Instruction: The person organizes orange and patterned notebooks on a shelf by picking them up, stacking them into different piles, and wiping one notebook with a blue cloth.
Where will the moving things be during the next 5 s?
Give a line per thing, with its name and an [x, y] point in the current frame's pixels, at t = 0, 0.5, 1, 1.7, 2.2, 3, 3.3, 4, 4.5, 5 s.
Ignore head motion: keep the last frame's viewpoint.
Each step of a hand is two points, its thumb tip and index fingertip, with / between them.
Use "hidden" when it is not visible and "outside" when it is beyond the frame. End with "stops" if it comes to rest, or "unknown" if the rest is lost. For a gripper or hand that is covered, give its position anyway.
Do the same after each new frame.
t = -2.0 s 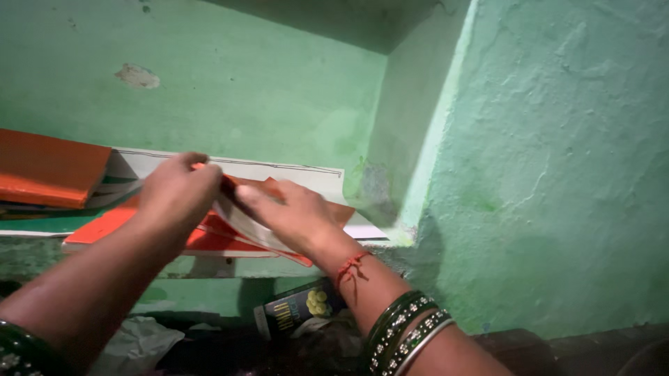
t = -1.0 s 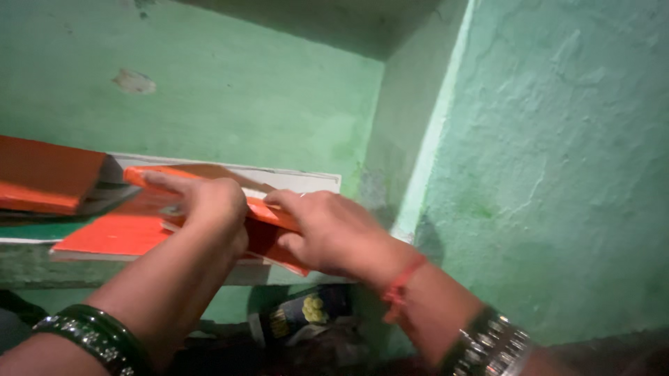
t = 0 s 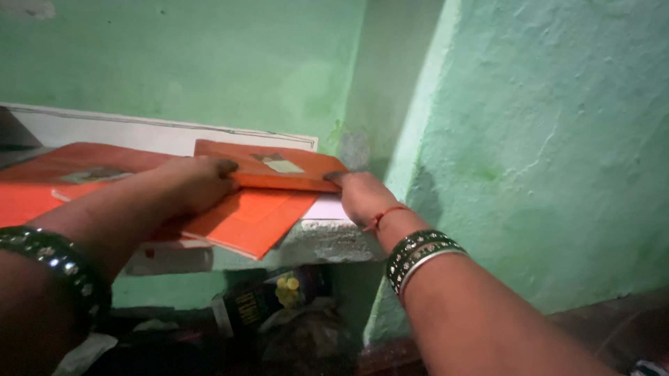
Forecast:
small orange notebook with label: [274, 167] [276, 195] stops
thin orange notebook: [251, 217] [238, 197] [250, 122] outside [286, 167] [274, 171] [269, 169] [268, 187] stops
glossy orange notebook with label: [68, 186] [68, 186] [68, 186] [68, 186] [68, 186] [68, 186] [68, 186] [156, 175] [124, 140] [191, 11]
left hand: [237, 185]/[235, 168] [222, 182]/[210, 182] [159, 107]/[148, 145] [161, 89]/[174, 134] [251, 199]/[213, 180] [238, 192]/[223, 166] [233, 190]/[215, 162] [171, 247]/[160, 190] [83, 117]/[118, 118] [130, 87]/[128, 115]
right hand: [350, 185]/[328, 175] [267, 220]/[269, 197] [315, 137]/[304, 127] outside [289, 203]/[278, 175] [307, 198]/[300, 176] [303, 196]/[307, 171] [233, 210]/[243, 164] [193, 160]/[188, 151] [296, 57]/[295, 53]

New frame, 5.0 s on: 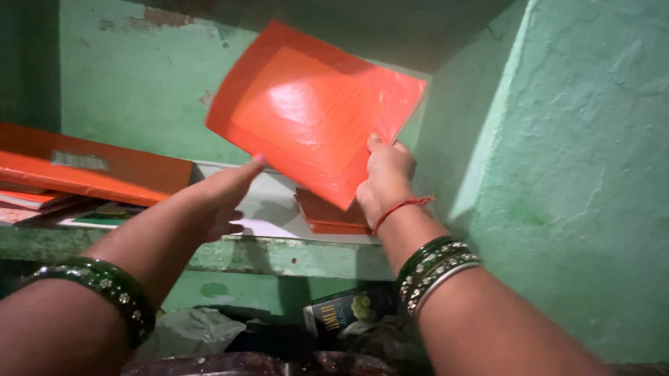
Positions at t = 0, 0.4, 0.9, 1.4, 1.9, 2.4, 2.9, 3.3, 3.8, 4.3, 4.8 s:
glossy orange notebook with label: [314, 113] [322, 164] [343, 220] [345, 219] [348, 217] [341, 211] [335, 225] stops
thick orange notebook with label: [84, 167] [84, 167] [84, 167] [84, 167] [84, 167] [84, 167] [43, 165] outside [40, 150] [275, 126] [333, 209]
left hand: [263, 157]/[251, 172] [252, 174]/[239, 177] [293, 208]/[260, 208] [335, 235]/[299, 211] [326, 239]/[305, 226] [307, 230]/[294, 203] [106, 198]/[112, 200] [67, 189]/[72, 192] [61, 179]/[46, 161] [255, 157]/[269, 143] [315, 211]/[290, 210]
right hand: [373, 133]/[371, 129] [400, 160]/[391, 162] [386, 255]/[398, 229] [402, 235]/[394, 234] [401, 239]/[391, 217] [396, 240]/[390, 217] [212, 204]/[208, 176] [149, 223]/[154, 191] [166, 151]/[167, 152] [364, 138]/[351, 131] [373, 232]/[392, 218]

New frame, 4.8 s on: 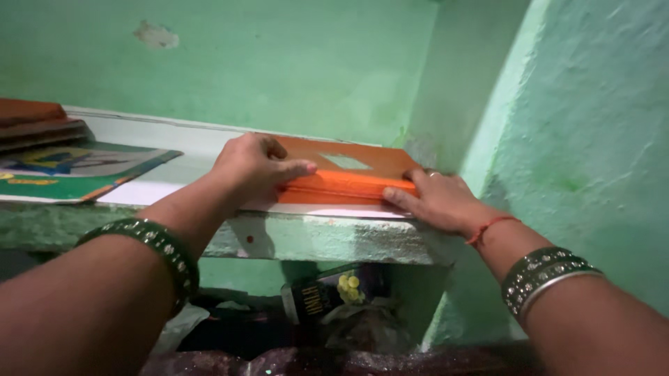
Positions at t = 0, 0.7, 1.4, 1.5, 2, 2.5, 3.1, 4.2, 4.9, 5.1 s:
thick orange notebook with label: [340, 167] [340, 161] [344, 163] [346, 160] [369, 168] stops
plain orange covered notebook: [26, 110] [26, 110] [26, 110] [26, 110] [26, 110] outside outside [252, 98] [318, 157] [308, 160]
left hand: [315, 170]/[284, 171] [307, 190]/[263, 130] [311, 190]/[263, 129] [306, 188]/[265, 140] [50, 115]/outside outside [18, 131]/outside [206, 115]/[186, 127] [279, 176]/[243, 155] [284, 170]/[245, 159]
right hand: [388, 195]/[409, 177] [384, 204]/[414, 171] [391, 195]/[417, 174] [394, 193]/[415, 174] [166, 141]/[190, 113] outside/[26, 211] outside [304, 91]/[350, 49] [405, 183]/[378, 165] [355, 182]/[353, 164]

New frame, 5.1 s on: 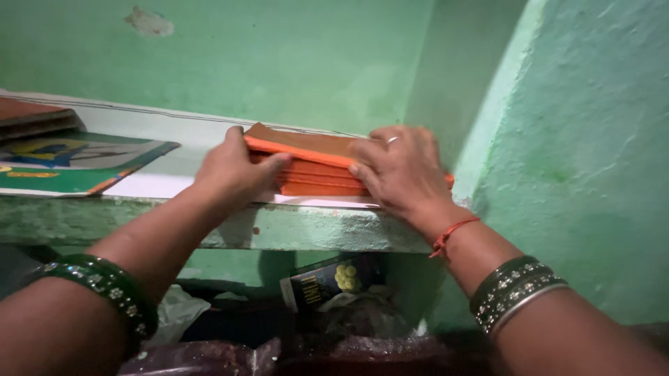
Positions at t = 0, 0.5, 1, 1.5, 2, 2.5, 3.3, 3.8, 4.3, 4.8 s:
plain orange covered notebook: [314, 146] [326, 153] [321, 142] [152, 152] stops
orange notebook with white label: [26, 110] [26, 110] [26, 110] [26, 110] outside [53, 34] [330, 96] [338, 145] stops
left hand: [288, 159]/[247, 148] [288, 143]/[285, 142] [264, 148]/[264, 143] outside outside outside [250, 84]/[252, 99] [317, 153]/[287, 154] [325, 168]/[304, 165] [320, 172]/[312, 151]
right hand: [359, 170]/[357, 153] [380, 162]/[383, 161] [376, 160]/[387, 159] [141, 131]/[149, 89] [45, 215]/[91, 186] [186, 39]/outside [334, 186]/[326, 99] [344, 171]/[359, 168] [355, 168]/[374, 155] [359, 175]/[384, 159]

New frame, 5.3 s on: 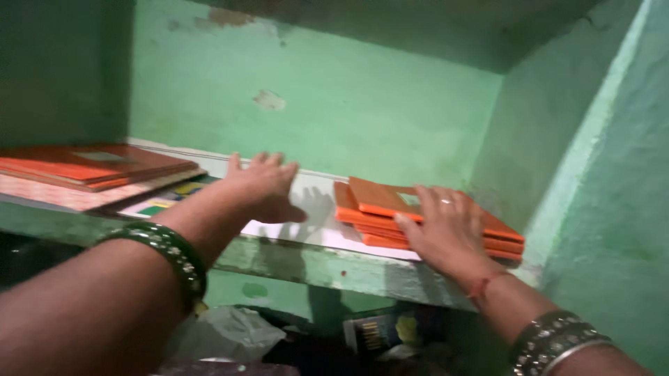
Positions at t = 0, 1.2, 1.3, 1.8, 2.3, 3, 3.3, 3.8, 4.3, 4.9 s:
slim orange covered notebook: [94, 161] [73, 162] [80, 160] [153, 187] [293, 69] [409, 201] [412, 206] stops
left hand: [309, 219]/[294, 168] [74, 202]/[75, 192] [86, 194]/[89, 190] [135, 178]/[126, 176] [240, 103]/[209, 87] [357, 225]/[353, 186] [388, 199]/[360, 209] [387, 214]/[349, 193] [367, 202]/[360, 200] [389, 211]/[368, 201]
right hand: [400, 218]/[421, 185] [179, 229]/[185, 224] [178, 229]/[187, 224] [193, 216]/[237, 155] [344, 54]/[359, 64] [428, 221]/[430, 212] [445, 221]/[451, 216] [445, 226]/[461, 212] [445, 217]/[462, 237] [460, 215]/[460, 216]

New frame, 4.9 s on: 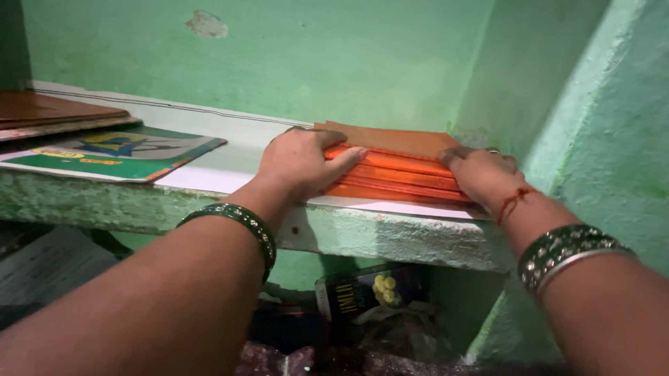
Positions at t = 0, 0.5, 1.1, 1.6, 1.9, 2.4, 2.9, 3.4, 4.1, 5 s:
light orange covered notebook: [47, 108] [47, 108] [47, 108] [47, 108] outside outside [361, 36] [376, 140] [383, 146] [381, 140]
left hand: [362, 151]/[340, 143] [366, 152]/[344, 142] [191, 124]/[155, 94] [27, 158]/outside outside outside outside [350, 153]/[321, 132] [368, 168]/[321, 162] [325, 166]/[322, 152]
right hand: [444, 154]/[445, 156] [438, 164]/[444, 154] [321, 172]/[335, 99] [118, 182]/[128, 149] [93, 174]/[124, 179] [211, 77]/outside [458, 41]/[472, 44] [424, 174]/[439, 152] [442, 165]/[447, 159] [455, 162]/[454, 154]

